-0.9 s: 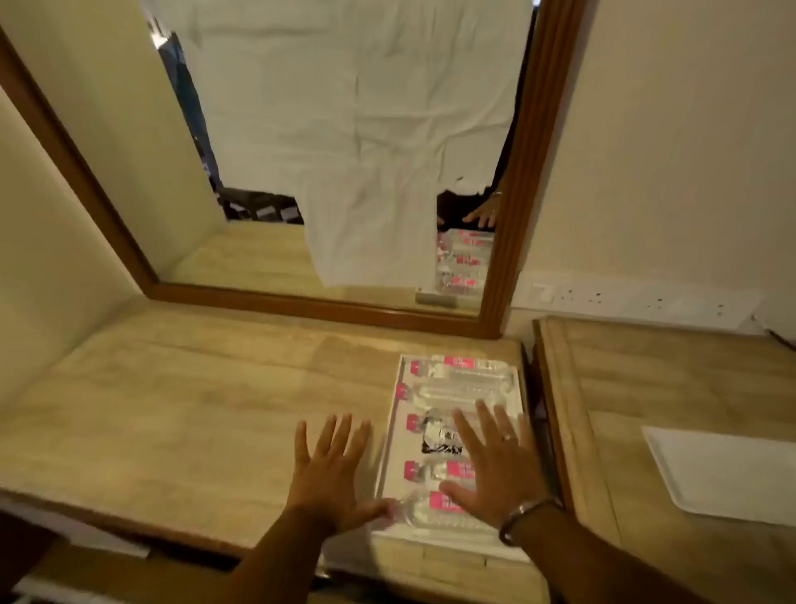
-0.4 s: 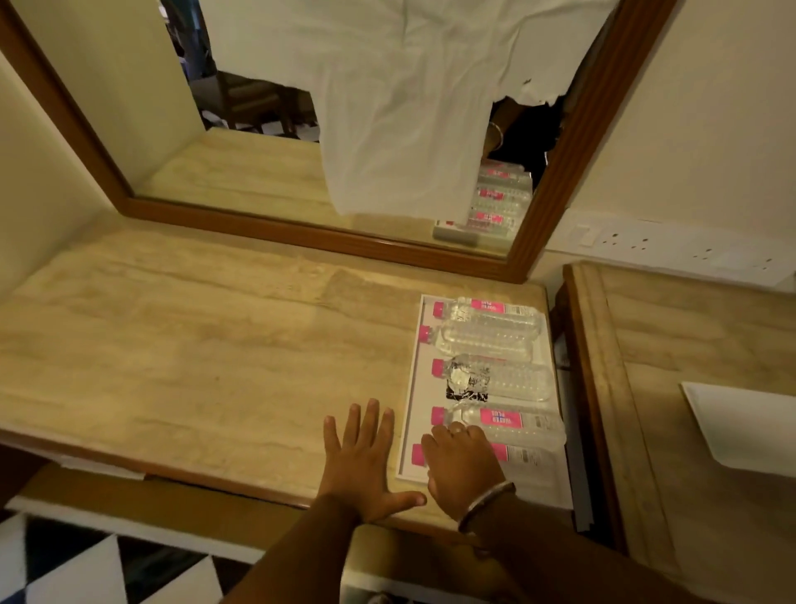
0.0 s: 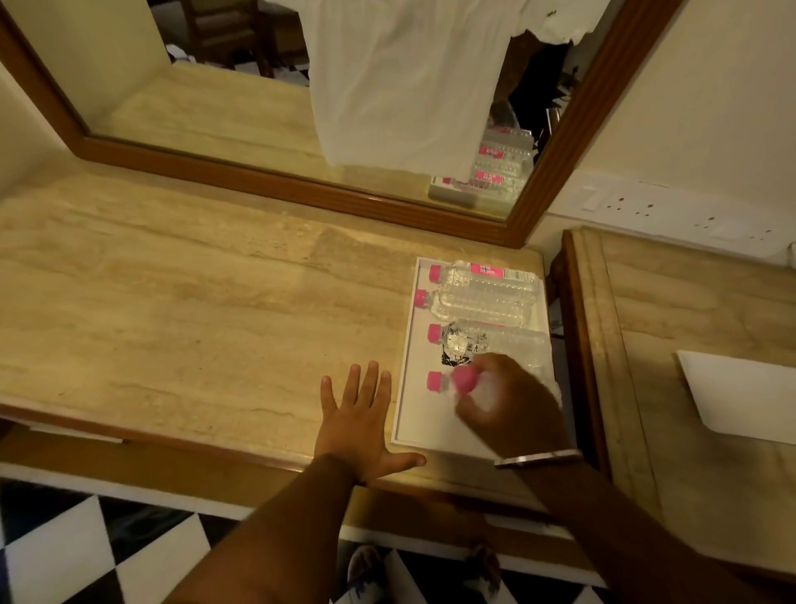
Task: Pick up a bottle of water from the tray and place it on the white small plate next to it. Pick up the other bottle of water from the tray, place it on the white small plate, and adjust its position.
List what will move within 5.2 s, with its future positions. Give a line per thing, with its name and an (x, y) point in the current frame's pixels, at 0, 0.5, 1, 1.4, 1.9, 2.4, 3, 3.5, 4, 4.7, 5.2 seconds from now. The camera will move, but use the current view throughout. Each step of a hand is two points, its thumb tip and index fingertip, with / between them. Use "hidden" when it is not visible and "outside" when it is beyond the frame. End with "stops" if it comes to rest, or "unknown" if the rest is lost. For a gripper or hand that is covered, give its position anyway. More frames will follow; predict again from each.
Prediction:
clear water bottle with pink cap: (486, 397) (521, 418) (611, 410) outside outside outside (787, 376) stops
clear water bottle with pink cap: (495, 385) (495, 385) (495, 385) (495, 385) (495, 385) (495, 385) (495, 385) (495, 385) (495, 385) (496, 385) (540, 392)
left hand: (423, 456)/(382, 373) (423, 455)/(383, 371) (444, 461)/(392, 364) (674, 475)/(611, 368) (757, 489)/(675, 390) (754, 489)/(682, 390) (762, 492)/(672, 392) (552, 491)/(496, 393) (407, 469)/(364, 374) (410, 455)/(376, 369) (409, 455)/(376, 368)
right hand: (455, 390)/(467, 375) (523, 400)/(542, 381) (661, 390)/(663, 361) outside outside outside outside (660, 454)/(652, 359) (457, 421)/(461, 355) (450, 373)/(468, 359) (536, 364)/(564, 348)

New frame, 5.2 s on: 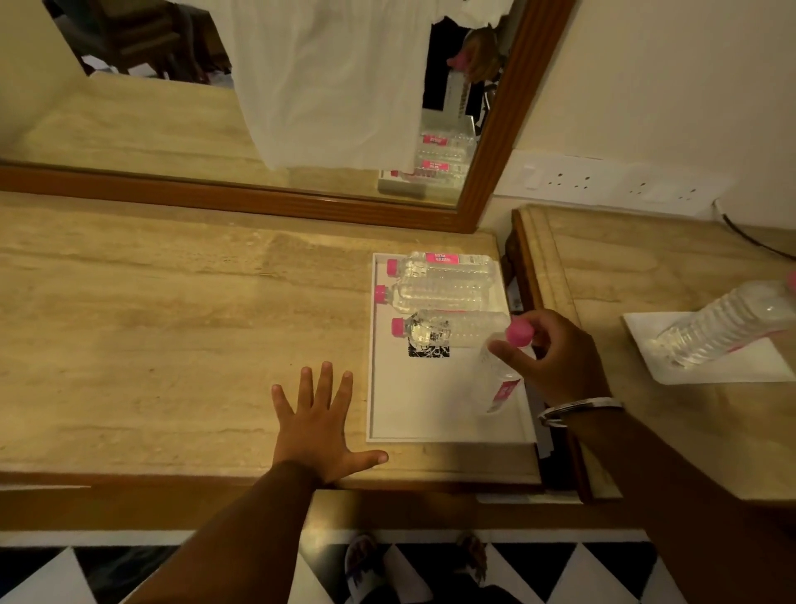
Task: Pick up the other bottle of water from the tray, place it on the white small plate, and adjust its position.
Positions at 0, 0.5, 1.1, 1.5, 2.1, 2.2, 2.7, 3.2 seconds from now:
clear water bottle with pink cap: (502, 370) (569, 376) outside outside outside outside (748, 325) (741, 326)
left hand: (385, 451)/(343, 371) (414, 462)/(367, 373) (718, 435)/(631, 346) (728, 434)/(633, 350) (722, 433)/(632, 350) (723, 430)/(631, 350) (737, 365)/(694, 313) (732, 362)/(702, 317)
right hand: (490, 345)/(517, 325) (586, 359)/(606, 342) outside outside outside outside (770, 375)/(753, 316) (756, 372)/(748, 331)

